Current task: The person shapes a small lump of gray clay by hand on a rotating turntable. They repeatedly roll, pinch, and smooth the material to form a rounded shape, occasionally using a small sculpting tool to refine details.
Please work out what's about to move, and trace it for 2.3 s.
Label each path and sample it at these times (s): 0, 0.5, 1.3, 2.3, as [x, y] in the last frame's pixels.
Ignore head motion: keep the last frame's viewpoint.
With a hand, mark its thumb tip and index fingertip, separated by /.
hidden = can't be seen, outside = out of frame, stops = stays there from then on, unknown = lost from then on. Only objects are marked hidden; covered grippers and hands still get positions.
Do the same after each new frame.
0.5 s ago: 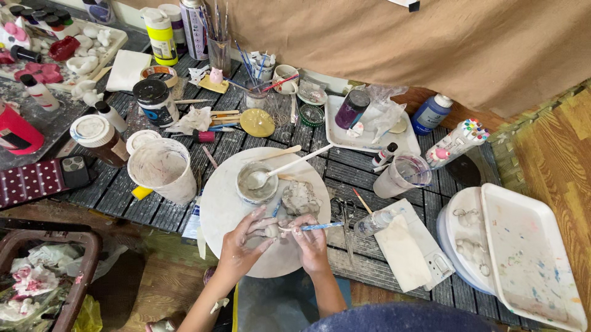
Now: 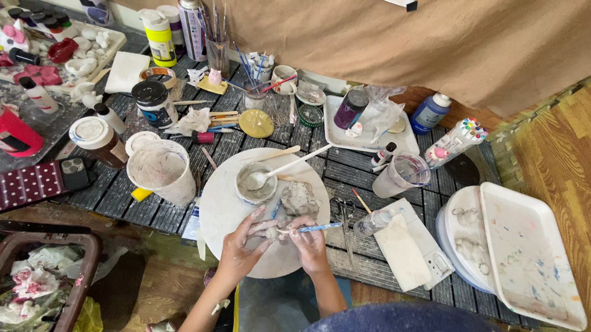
small gray clay piece: [272, 233] [271, 233] [272, 232] [258, 225]
blue-handled sculpting tool: [314, 228] [313, 225] [313, 225] [290, 205]
right hand: [292, 232]/[293, 227] [294, 229]/[294, 225] [293, 229]/[293, 228] [310, 208]/[313, 206]

